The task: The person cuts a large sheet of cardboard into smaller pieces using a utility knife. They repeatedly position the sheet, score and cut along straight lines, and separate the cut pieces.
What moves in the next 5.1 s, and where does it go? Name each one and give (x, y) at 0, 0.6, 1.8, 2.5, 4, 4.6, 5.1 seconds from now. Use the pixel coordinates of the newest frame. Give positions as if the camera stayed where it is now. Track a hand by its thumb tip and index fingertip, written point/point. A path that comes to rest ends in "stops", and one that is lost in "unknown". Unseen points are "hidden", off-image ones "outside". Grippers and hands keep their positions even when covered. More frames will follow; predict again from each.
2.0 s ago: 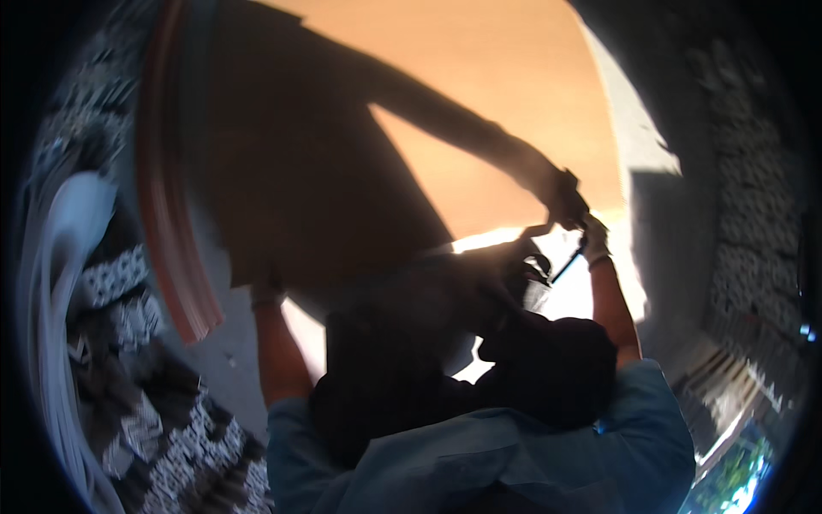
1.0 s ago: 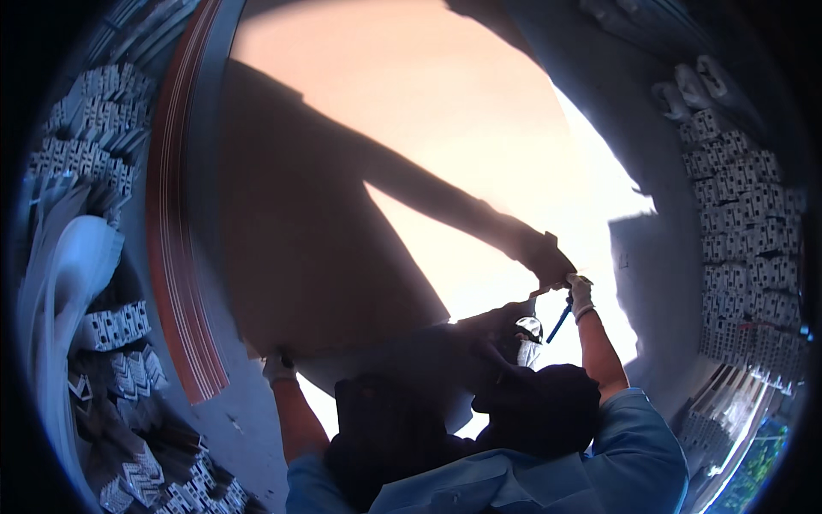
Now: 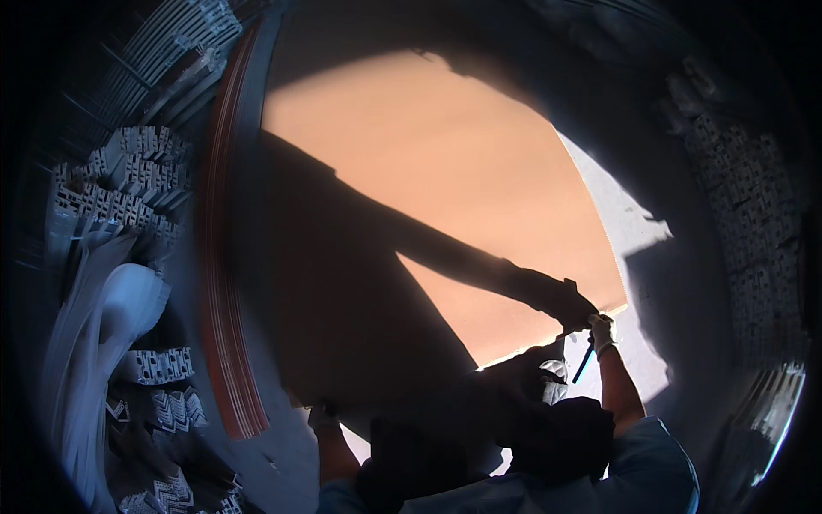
blue utility knife: (586, 357) (581, 361) (613, 393) hidden outside outside outside
large brown cardboard sheet: (411, 186) (440, 203) (397, 188) stops
left hand: (318, 397)/(321, 394) (311, 398)/(317, 400) (317, 411)/(323, 416) (260, 437)/(270, 430) outside/(241, 11) outside outside
right hand: (589, 315)/(592, 321) (589, 317)/(587, 320) (607, 339)/(606, 354) (778, 340)/(758, 400) outside outside outside

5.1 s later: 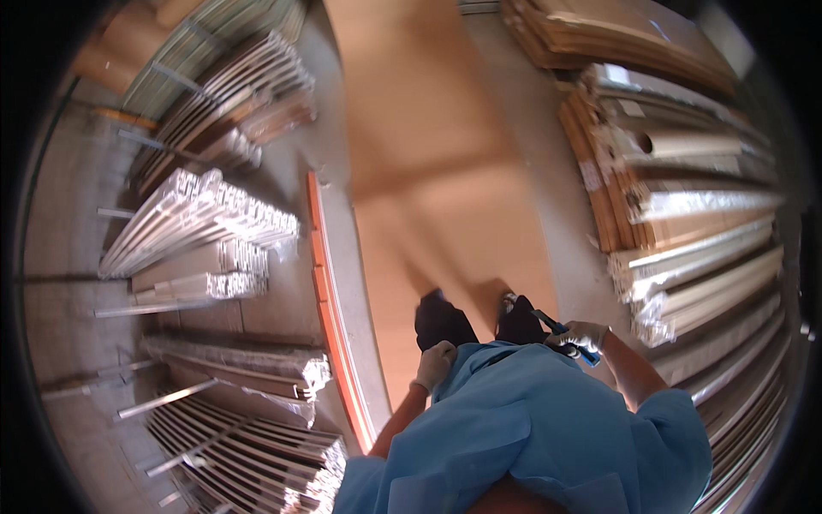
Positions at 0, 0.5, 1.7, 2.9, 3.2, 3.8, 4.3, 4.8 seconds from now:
blue utility knife: (565, 334) (532, 237) (541, 170) (543, 178) (543, 179) (544, 178) (516, 169) (489, 183)
left hand: (455, 356)/(458, 355) (372, 262)/(375, 265) (347, 206)/(344, 212) (347, 211)/(341, 213) (346, 207)/(340, 210) (351, 215)/(342, 217) stops
right hand: (549, 340)/(552, 348) (518, 233)/(522, 242) (533, 162)/(537, 171) (537, 167)/(540, 177) (538, 168)/(540, 177) (538, 168)/(541, 176) (511, 170)/(514, 170) (485, 187)/(490, 184)

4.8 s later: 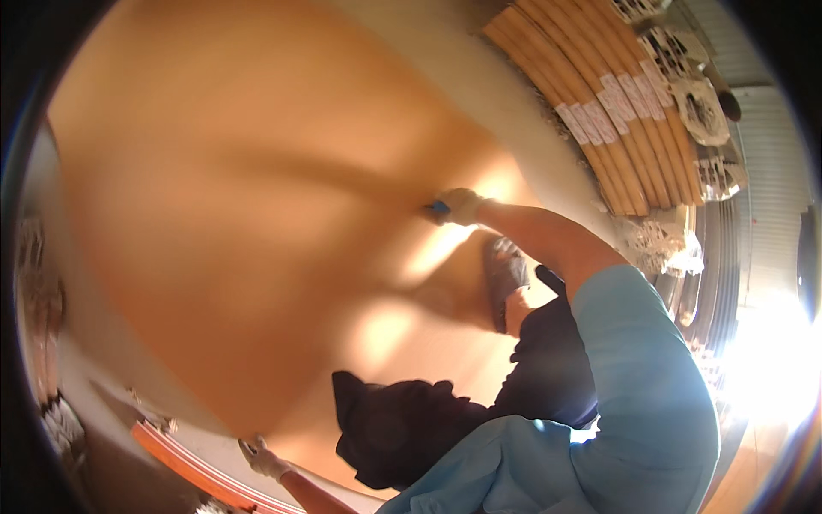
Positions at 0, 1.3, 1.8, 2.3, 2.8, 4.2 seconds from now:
blue utility knife: (438, 208) (259, 429) (257, 428) (306, 372) (372, 291) (545, 123)
left hand: (256, 436)/(240, 438) (258, 437)/(243, 437) (257, 436)/(245, 436) (254, 437)/(243, 437) (279, 392)/(259, 385) (354, 330)/(323, 317)
right hand: (439, 223)/(439, 209) (263, 428)/(263, 418) (268, 418)/(264, 414) (319, 361)/(316, 358) (389, 281)/(371, 283) (521, 138)/(515, 138)

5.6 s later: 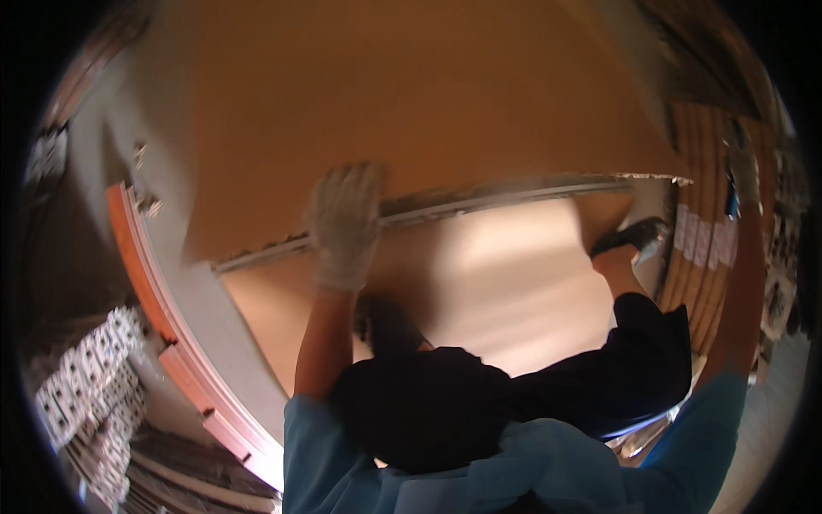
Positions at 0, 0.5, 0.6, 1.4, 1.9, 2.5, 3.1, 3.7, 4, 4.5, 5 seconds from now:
blue utility knife: (733, 186) (668, 277) (655, 284) (665, 297) hidden hidden outside outside outside outside outside
long brown cardboard sheet: (405, 96) (412, 23) (418, 9) outside hidden hidden (691, 399) outside outside outside (476, 505)
left hand: (368, 190)/(378, 167) (352, 125)/(363, 109) (351, 120)/(366, 100) (381, 166)/(404, 100) unknown
right hand: (728, 142)/(728, 119) (649, 231)/(639, 227) (629, 236)/(621, 232) (670, 117)/(659, 143) unknown

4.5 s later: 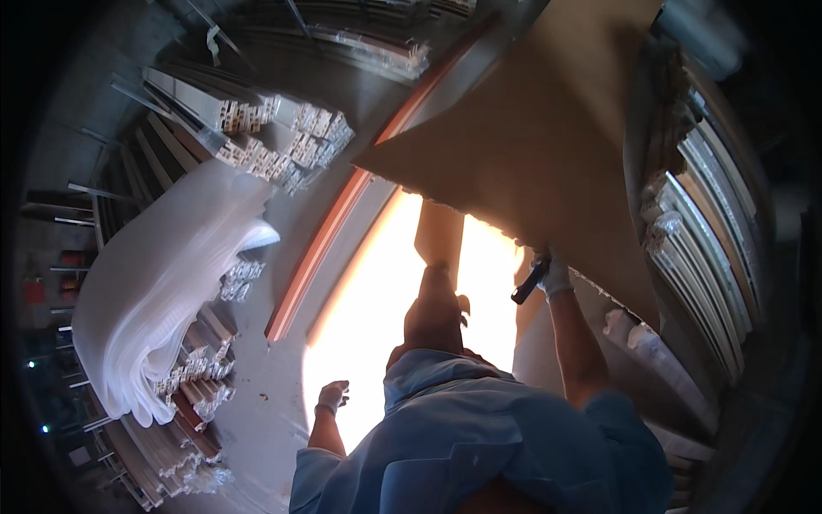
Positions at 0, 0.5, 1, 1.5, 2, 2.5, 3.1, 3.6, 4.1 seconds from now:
blue utility knife: (530, 280) (463, 362) (397, 406) (394, 409) (410, 422) (414, 417) (403, 415) (405, 414) (419, 419)
long brown cardboard sheet: (539, 141) (493, 215) (433, 275) (402, 330) (394, 319) (412, 317) (410, 330) (425, 328) (395, 318)
left hand: (344, 380)/(346, 382) (304, 356)/(305, 349) (284, 396)/(287, 392) (314, 322)/(316, 319) (321, 330)/(319, 323) (320, 336)/(319, 331) (315, 332)/(318, 331) (309, 329)/(310, 326) (308, 335)/(307, 332)
right hand: (551, 236)/(544, 243) (487, 324)/(478, 330) (409, 377)/(406, 381) (409, 389)/(404, 389) (424, 406)/(422, 406) (433, 406)/(430, 410) (427, 407)/(422, 409) (430, 411)/(428, 410) (440, 411)/(434, 411)

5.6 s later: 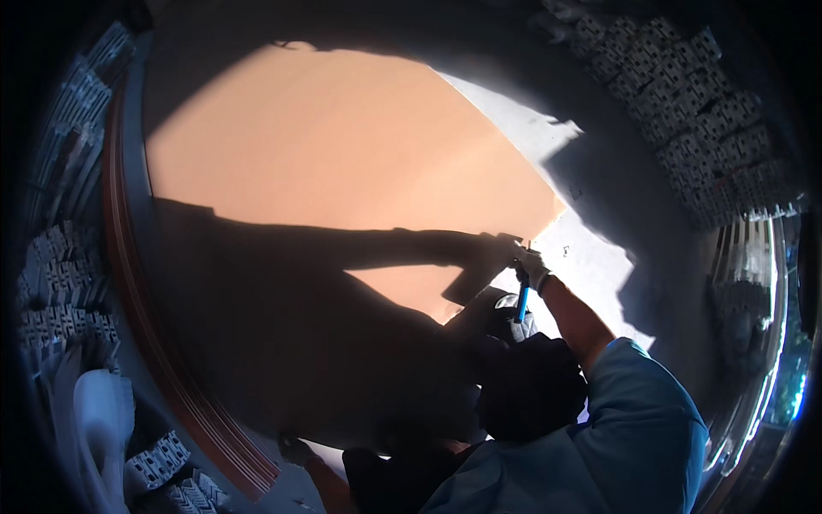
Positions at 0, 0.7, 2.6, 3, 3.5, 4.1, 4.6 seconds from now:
blue utility knife: (524, 296) (597, 290) outside hidden hidden hidden outside
long brown cardboard sheet: (321, 218) (279, 149) stops
left hand: (287, 434)/(284, 430) (274, 447)/(269, 443) (72, 110)/(79, 122) (93, 105)/(98, 110) unknown
right hand: (513, 243)/(513, 256) (572, 214)/(566, 235) outside unknown

